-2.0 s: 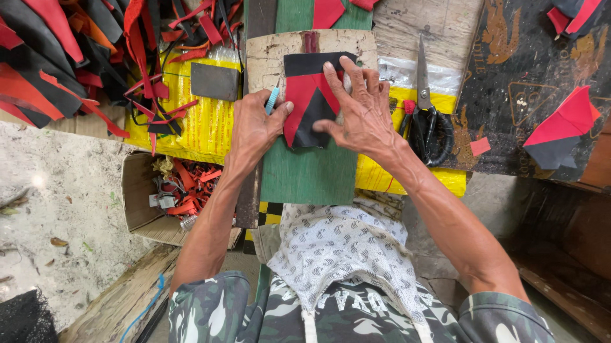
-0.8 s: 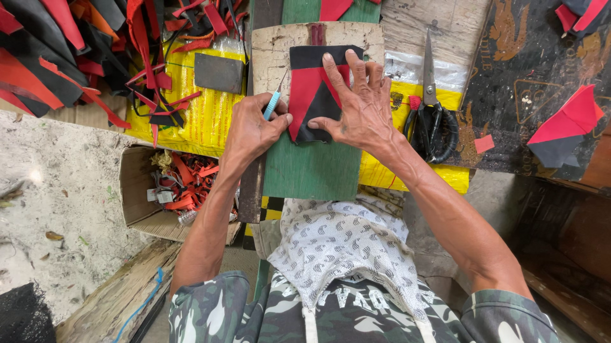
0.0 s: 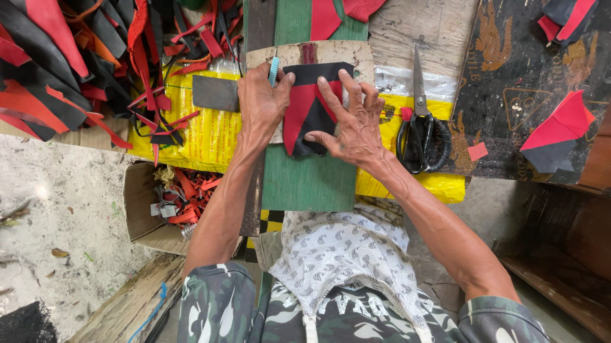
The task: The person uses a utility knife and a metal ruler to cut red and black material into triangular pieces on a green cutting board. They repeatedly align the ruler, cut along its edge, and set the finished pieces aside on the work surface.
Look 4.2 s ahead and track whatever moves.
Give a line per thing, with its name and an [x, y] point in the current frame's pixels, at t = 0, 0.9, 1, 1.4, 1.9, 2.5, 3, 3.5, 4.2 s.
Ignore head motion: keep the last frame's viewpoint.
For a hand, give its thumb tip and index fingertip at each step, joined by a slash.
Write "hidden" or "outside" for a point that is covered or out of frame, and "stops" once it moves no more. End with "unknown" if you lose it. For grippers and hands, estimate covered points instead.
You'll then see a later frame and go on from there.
light blue utility knife: [274, 70] [281, 115] [282, 115] [284, 119] [245, 124] [282, 115] [282, 115] [282, 116] [255, 102]
red and black patchwork piece with black band: [312, 107] [312, 107] [312, 108] [312, 107] [310, 106] [315, 107] [314, 107] [313, 107] [346, 96]
worn beige board with maroon stripe: [309, 90] [309, 90] [309, 90] [309, 90] [311, 90] [312, 86] [312, 86] [312, 86] [331, 77]
left hand: [291, 72]/[281, 80] [293, 129]/[276, 119] [293, 131]/[276, 118] [298, 137]/[279, 115] [263, 130]/[239, 110] [295, 133]/[283, 126] [292, 135]/[283, 124] [291, 133]/[283, 124] [262, 103]/[247, 77]
right hand: [307, 142]/[319, 84] [321, 136]/[322, 79] [320, 136]/[321, 80] [316, 125]/[321, 79] [314, 122]/[316, 55] [330, 136]/[328, 121] [332, 139]/[326, 122] [337, 134]/[327, 115] [372, 93]/[383, 80]

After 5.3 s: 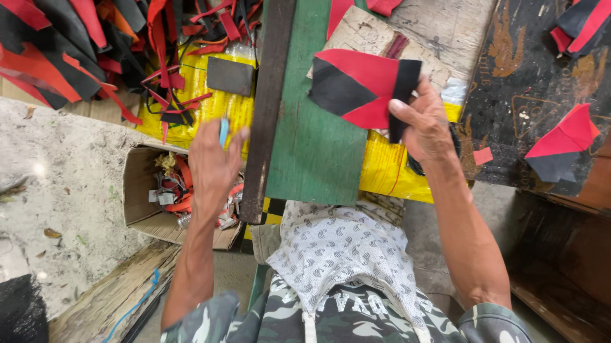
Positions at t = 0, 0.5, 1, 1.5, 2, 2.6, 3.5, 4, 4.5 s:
light blue utility knife: [223, 131] [218, 205] [255, 202] [256, 205] [257, 202] [258, 203] [242, 207] [272, 66] [274, 60]
red and black patchwork piece with black band: [365, 89] [336, 91] [306, 78] [311, 80] [311, 80] [306, 71] stops
long dark metal ruler: [266, 105] [260, 123] [284, 112] [287, 113] [286, 112] stops
left hand: [244, 133]/[227, 132] [241, 203]/[245, 209] [271, 194]/[271, 206] [271, 197]/[273, 204] [272, 193]/[275, 204] [272, 194]/[262, 217] [260, 199]/[254, 210] [274, 74]/[275, 63] [273, 64]/[273, 60]
right hand: [394, 102]/[401, 71] [360, 101]/[368, 80] [333, 87]/[339, 74] [341, 89]/[349, 72] [341, 91]/[349, 69] [285, 103]/[287, 51] [287, 105]/[285, 52] [293, 110]/[286, 54] [294, 105]/[285, 52]

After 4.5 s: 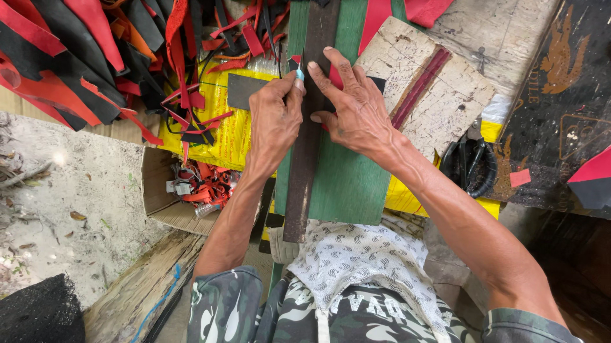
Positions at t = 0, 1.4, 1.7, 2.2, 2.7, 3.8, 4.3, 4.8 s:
light blue utility knife: [300, 74] [294, 95] [299, 71] [301, 78] [297, 107] [299, 75] [300, 87] [293, 134]
left hand: [299, 80]/[299, 73] [292, 106]/[292, 93] [296, 78]/[298, 67] [297, 84]/[301, 76] [295, 117]/[296, 113] [298, 79]/[299, 81] [298, 97]/[302, 91] [292, 143]/[295, 131]

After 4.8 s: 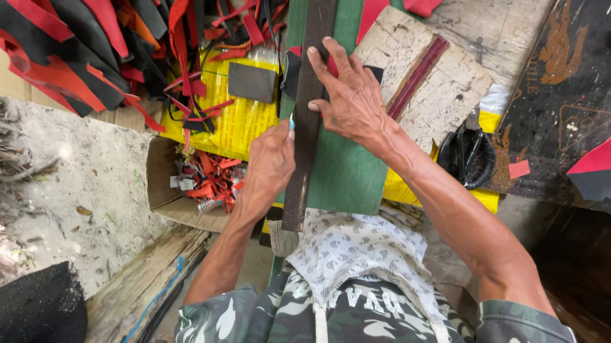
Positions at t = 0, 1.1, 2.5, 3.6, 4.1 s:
light blue utility knife: [291, 123] [234, 118] [204, 215] [273, 207] [269, 209]
red and black patchwork piece with black band: [332, 71] [341, 88] [335, 87] [328, 72] [330, 74]
long dark metal ruler: [307, 111] [307, 111] [263, 135] [309, 112] [309, 115]
thin black offcut with red tip: [290, 71] [217, 51] stops
left hand: [290, 132]/[293, 119] [238, 106]/[249, 118] [228, 223]/[232, 210] [286, 202]/[292, 203] [284, 205]/[291, 207]
right hand: [315, 107]/[312, 49] [336, 111]/[338, 70] [360, 95]/[362, 84] [350, 81]/[361, 61] [351, 85]/[362, 60]

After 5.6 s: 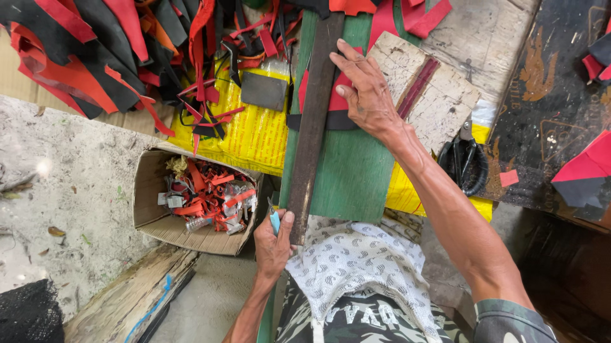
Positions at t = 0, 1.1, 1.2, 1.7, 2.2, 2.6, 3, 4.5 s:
light blue utility knife: [275, 221] [273, 220] [273, 220] [274, 220] [275, 219] [276, 220] [258, 145] [307, 75]
left hand: [289, 215]/[293, 215] [288, 214]/[293, 221] [289, 214]/[294, 221] [289, 215]/[294, 221] [291, 213]/[294, 219] [291, 213]/[294, 221] [261, 153]/[263, 136] [307, 80]/[306, 78]
right hand: [341, 89]/[333, 55] [356, 51]/[358, 45] [357, 50]/[358, 46] [359, 48]/[360, 44] [359, 49]/[360, 45] [319, 107]/[332, 55] [313, 130]/[324, 61] [321, 132]/[321, 59]

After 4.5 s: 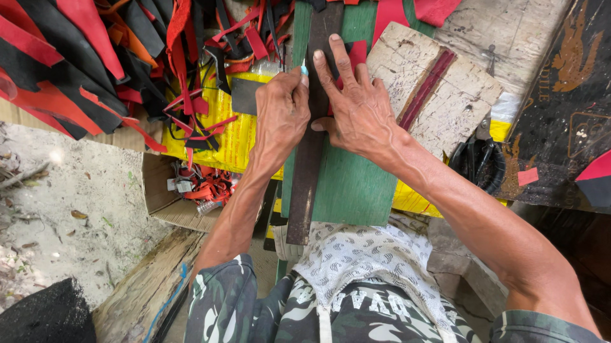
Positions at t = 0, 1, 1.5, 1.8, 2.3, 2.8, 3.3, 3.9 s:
light blue utility knife: [304, 71] [296, 150] [295, 157] [289, 162] [302, 68] [303, 72] [301, 97] [297, 148]
left hand: [304, 77]/[303, 73] [295, 159]/[298, 147] [293, 172]/[294, 158] [289, 167]/[289, 154] [303, 74]/[306, 69] [302, 77]/[303, 70] [300, 106]/[299, 106] [294, 159]/[295, 148]

